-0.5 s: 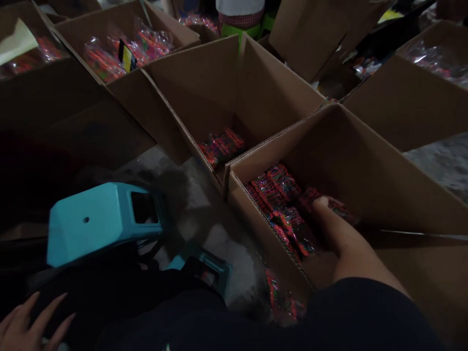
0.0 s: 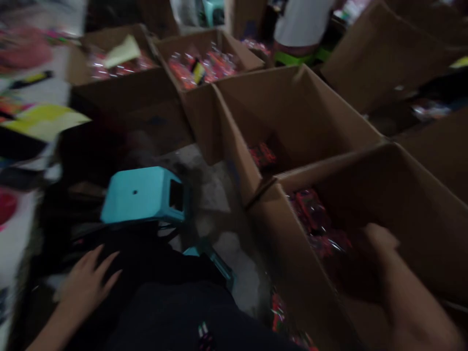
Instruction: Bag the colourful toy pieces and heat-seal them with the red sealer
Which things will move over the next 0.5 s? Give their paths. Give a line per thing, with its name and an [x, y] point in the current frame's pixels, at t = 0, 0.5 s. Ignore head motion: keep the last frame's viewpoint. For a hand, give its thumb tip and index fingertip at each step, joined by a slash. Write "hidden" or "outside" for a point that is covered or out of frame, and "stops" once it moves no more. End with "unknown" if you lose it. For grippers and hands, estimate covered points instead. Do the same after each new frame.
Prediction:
left hand: [122, 268]/[119, 257] outside/[11, 340]

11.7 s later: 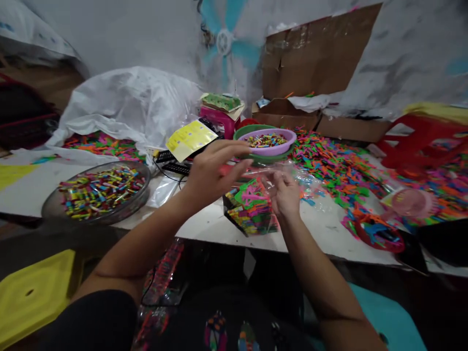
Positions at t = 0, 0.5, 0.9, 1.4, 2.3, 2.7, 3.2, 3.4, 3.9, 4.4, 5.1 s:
clear bag of colourful toy horns: [252, 203] [277, 203] [268, 210] [267, 205] [265, 205] [266, 207] [272, 204] [277, 204] [277, 205] [250, 227] [248, 227]
left hand: [246, 169]/[250, 159] [264, 212]/[251, 179] [262, 224]/[261, 196] [259, 216]/[259, 191] [249, 198]/[251, 194] [259, 217]/[259, 190] [246, 193]/[252, 192] [243, 187]/[249, 189] [226, 180]/[229, 182] [223, 183]/[222, 187] [222, 192]/[220, 199]
right hand: [278, 173]/[274, 177] [347, 192]/[341, 175] [279, 209]/[276, 209] [280, 214]/[270, 204] [274, 207]/[272, 210] [277, 215]/[273, 217] [317, 212]/[314, 208] [328, 206]/[330, 209] [344, 194]/[361, 177] [276, 188]/[281, 188] [266, 191]/[267, 200]

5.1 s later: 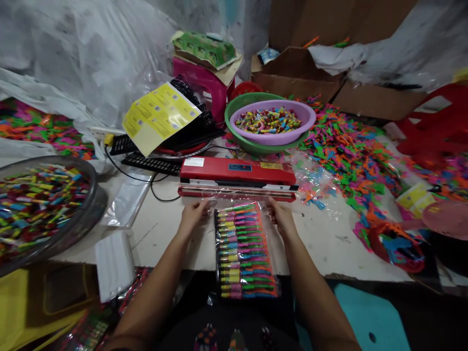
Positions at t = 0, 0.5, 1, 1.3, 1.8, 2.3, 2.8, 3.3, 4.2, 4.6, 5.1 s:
clear bag of colourful toy horns: [244, 249] [241, 242] [241, 244] [240, 244] [240, 243] [243, 239] [246, 237] stops
left hand: [209, 200]/[208, 205] [202, 183]/[201, 187] [209, 188]/[209, 186] [205, 185]/[210, 180] [208, 180]/[203, 174] [208, 180]/[209, 179] [211, 183]/[210, 183] [207, 173]/[199, 175] [212, 173]/[209, 175] [218, 180]/[215, 176] [215, 169]/[213, 175]
right hand: [269, 198]/[269, 208] [283, 181]/[284, 188] [266, 181]/[271, 183] [269, 181]/[272, 184] [264, 183]/[266, 187] [268, 177]/[266, 179] [271, 181]/[271, 181] [270, 180]/[270, 184] [268, 179]/[267, 181] [266, 179]/[267, 181] [264, 173]/[266, 181]

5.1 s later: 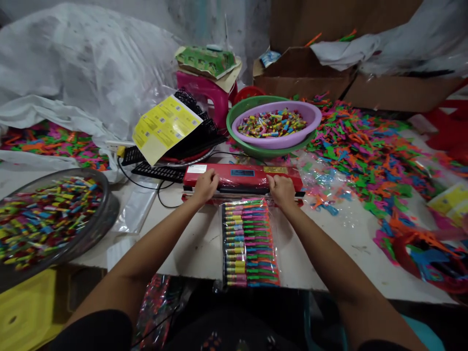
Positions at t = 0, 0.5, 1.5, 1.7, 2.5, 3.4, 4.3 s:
left hand: [217, 175]/[214, 180] [215, 178]/[213, 168] [219, 179]/[214, 162] [219, 179]/[213, 162] [214, 166]/[205, 155] [232, 232]/[208, 209] unknown
right hand: [267, 176]/[271, 185] [273, 180]/[276, 174] [272, 181]/[275, 169] [270, 181]/[272, 173] [266, 176]/[268, 179] [292, 156]/[293, 159] unknown

